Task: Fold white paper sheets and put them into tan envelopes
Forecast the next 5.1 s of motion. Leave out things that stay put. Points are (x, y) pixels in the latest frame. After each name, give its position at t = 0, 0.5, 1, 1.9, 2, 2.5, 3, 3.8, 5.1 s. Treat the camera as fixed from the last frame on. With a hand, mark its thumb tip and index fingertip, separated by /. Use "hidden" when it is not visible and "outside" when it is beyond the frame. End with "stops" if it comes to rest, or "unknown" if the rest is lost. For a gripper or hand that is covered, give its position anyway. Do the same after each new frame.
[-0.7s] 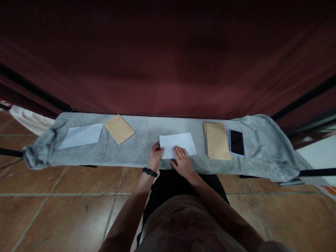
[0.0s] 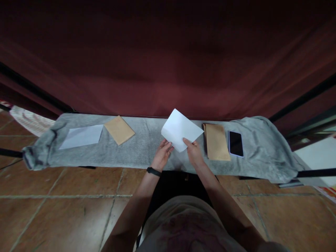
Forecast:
folded white paper sheet: (182, 130) (180, 141) (177, 149) (176, 149) (175, 149) (176, 148) (175, 149) (175, 150) (178, 144)
left hand: (170, 143)/(169, 139) (167, 144)/(167, 141) (169, 150)/(169, 150) (181, 153)/(181, 144) (186, 155)/(188, 148) (183, 145)/(186, 139) (182, 152)/(186, 146) (175, 169)/(179, 161) (167, 147)/(165, 141)
right hand: (184, 139)/(182, 136) (187, 143)/(187, 140) (186, 148)/(186, 140) (186, 165)/(180, 156) (185, 167)/(180, 158) (184, 166)/(179, 158) (186, 166)/(180, 155) (189, 164)/(180, 158) (189, 148)/(190, 143)

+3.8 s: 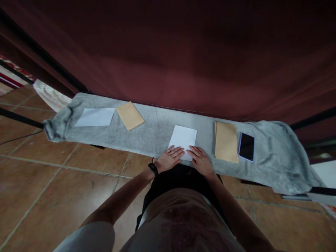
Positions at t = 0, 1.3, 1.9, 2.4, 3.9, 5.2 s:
left hand: (180, 161)/(185, 154) (174, 139)/(174, 132) (176, 141)/(178, 136) (185, 145)/(187, 136) (191, 156)/(195, 149) (195, 143)/(197, 135)
right hand: (194, 159)/(186, 152) (197, 143)/(198, 138) (196, 144)/(197, 140) (183, 141)/(184, 134) (193, 139)/(193, 132) (195, 154)/(193, 148)

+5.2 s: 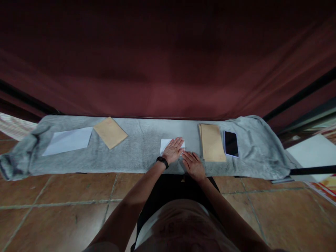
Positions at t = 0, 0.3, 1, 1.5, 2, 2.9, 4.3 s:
left hand: (183, 150)/(183, 141) (178, 149)/(177, 140) (173, 152)/(174, 144) (171, 153)/(173, 144) (170, 150)/(166, 140) (178, 157)/(177, 146) (172, 156)/(173, 147)
right hand: (184, 162)/(181, 155) (184, 162)/(181, 156) (183, 161)/(181, 154) (174, 153)/(173, 144) (179, 148)/(181, 139) (178, 160)/(179, 150) (174, 156)/(173, 147)

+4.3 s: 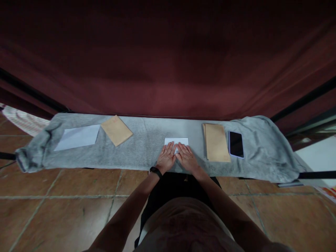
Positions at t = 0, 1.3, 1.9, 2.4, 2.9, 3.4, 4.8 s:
left hand: (175, 155)/(177, 145) (172, 147)/(168, 138) (180, 157)/(180, 147) (177, 157)/(179, 147) (178, 158)/(175, 147) (186, 154)/(186, 145) (176, 150)/(173, 140)
right hand: (178, 155)/(177, 146) (183, 149)/(185, 140) (183, 148)/(185, 139) (178, 157)/(179, 147) (182, 159)/(185, 148) (185, 158)/(186, 148) (185, 143)/(184, 137)

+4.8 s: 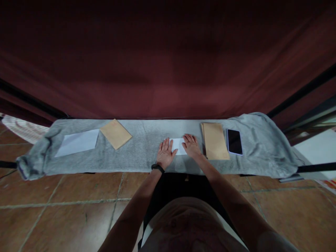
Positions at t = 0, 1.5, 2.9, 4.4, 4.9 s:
left hand: (176, 150)/(172, 141) (170, 150)/(165, 138) (178, 153)/(177, 144) (184, 152)/(182, 142) (179, 154)/(175, 144)
right hand: (184, 143)/(183, 137) (190, 150)/(189, 145) (179, 153)/(179, 145) (188, 163)/(187, 154) (187, 159)/(185, 152)

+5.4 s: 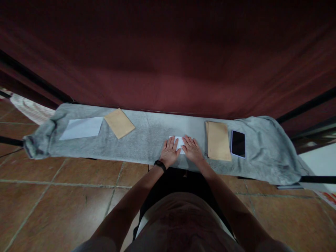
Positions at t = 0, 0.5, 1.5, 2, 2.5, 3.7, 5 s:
tan envelope: (120, 123) (120, 123) (120, 123) (120, 123) (119, 122) (158, 148) (172, 159)
left hand: (180, 150)/(178, 140) (177, 149)/(172, 139) (180, 148)/(177, 139) (157, 140)/(154, 133) (126, 135)/(129, 134) (164, 163)/(166, 142) (174, 168)/(183, 154)
right hand: (183, 147)/(183, 139) (189, 144)/(189, 136) (182, 147)/(182, 139) (185, 146)/(186, 138) (185, 146)/(187, 138) (179, 152)/(173, 147) unknown

